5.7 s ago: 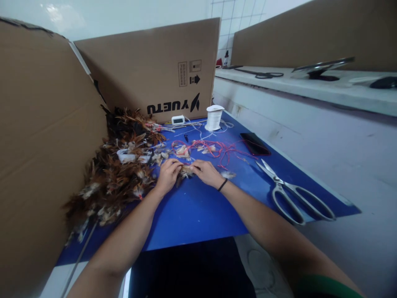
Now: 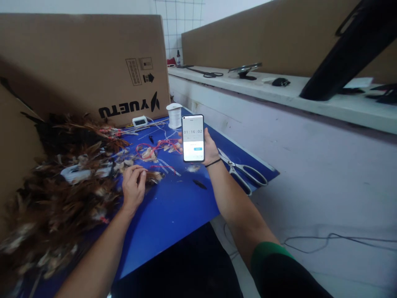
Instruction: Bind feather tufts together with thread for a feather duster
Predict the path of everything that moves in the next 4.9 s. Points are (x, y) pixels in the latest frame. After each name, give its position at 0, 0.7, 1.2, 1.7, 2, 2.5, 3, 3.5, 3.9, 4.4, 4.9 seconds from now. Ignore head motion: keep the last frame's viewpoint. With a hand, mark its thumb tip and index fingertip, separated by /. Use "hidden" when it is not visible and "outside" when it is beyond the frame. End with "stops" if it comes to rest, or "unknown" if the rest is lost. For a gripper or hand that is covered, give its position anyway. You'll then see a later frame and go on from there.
left hand: (145, 173)/(147, 171) (145, 173)/(147, 171) (144, 173)/(147, 171) (145, 173)/(147, 171) (145, 172)/(147, 172) (144, 173)/(147, 172) (145, 173)/(147, 171) (203, 169)/(198, 150) (204, 168)/(198, 149) (207, 184)/(209, 167) (204, 184)/(206, 170)

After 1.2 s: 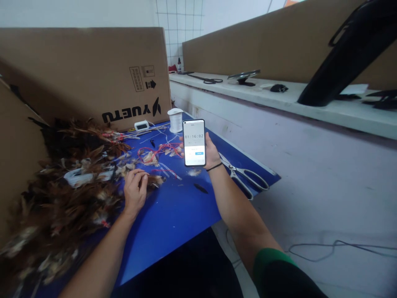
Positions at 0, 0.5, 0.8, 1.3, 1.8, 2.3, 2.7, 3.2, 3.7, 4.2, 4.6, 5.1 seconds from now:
left hand: (146, 176)/(148, 175) (146, 177)/(148, 175) (146, 176)/(148, 175) (146, 177)/(148, 175) (147, 177)/(149, 175) (204, 173)/(199, 155) (205, 172)/(199, 153) (208, 188)/(210, 172) (205, 188)/(207, 174) (199, 177)/(199, 162) (208, 162)/(201, 142) (212, 158)/(201, 137)

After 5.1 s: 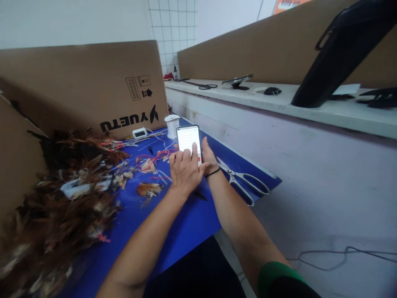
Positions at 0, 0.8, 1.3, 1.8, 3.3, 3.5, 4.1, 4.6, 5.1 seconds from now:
left hand: (208, 164)/(196, 144) (220, 171)/(208, 148) (248, 249)/(238, 248) (231, 260)/(220, 262) (227, 253)/(217, 255) stops

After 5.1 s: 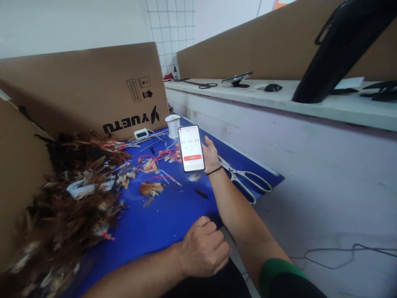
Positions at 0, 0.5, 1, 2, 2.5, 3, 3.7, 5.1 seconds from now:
black smartphone: (192, 149) (192, 149) (192, 148) (192, 148) (193, 147) (194, 146) (192, 150) (183, 152)
left hand: (230, 249)/(220, 251) (226, 241)/(220, 243) (223, 239)/(225, 235) (225, 238)/(223, 236) (186, 178)/(187, 178) (188, 164)/(192, 164) (188, 165)/(187, 160) (180, 165)/(178, 162)
right hand: (205, 136)/(185, 139) (205, 136)/(185, 138) (205, 136)/(185, 138) (206, 136)/(186, 138) (207, 135)/(186, 137) (209, 135)/(188, 136) (208, 136)/(186, 140) (207, 134)/(193, 140)

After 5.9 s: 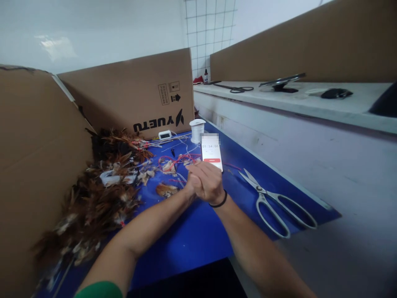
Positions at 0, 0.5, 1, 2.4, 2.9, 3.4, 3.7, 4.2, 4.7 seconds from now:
right hand: (195, 174)/(186, 166) (181, 184)/(182, 179) (177, 187)/(183, 178) (183, 175)/(189, 176) (183, 175)/(188, 176) (180, 177)/(187, 175) (186, 173)/(189, 173) (186, 169)/(188, 174) (176, 192)/(174, 184)

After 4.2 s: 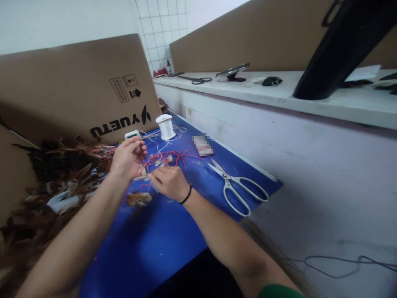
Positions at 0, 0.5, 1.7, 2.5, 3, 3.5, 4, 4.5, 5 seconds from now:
small brown feather bunch: (139, 199) (139, 199) (135, 205) (132, 207) (133, 207) (133, 204) stops
left hand: (142, 144)/(140, 139) (116, 200)/(115, 195) (133, 209)/(135, 202) stops
right hand: (149, 175)/(154, 179) (147, 200)/(144, 192) (143, 201)/(141, 203) (140, 204)/(138, 205) (142, 202)/(138, 204) (141, 201)/(139, 203) (142, 200)/(140, 202) (142, 202)/(141, 202) (142, 202)/(143, 202)

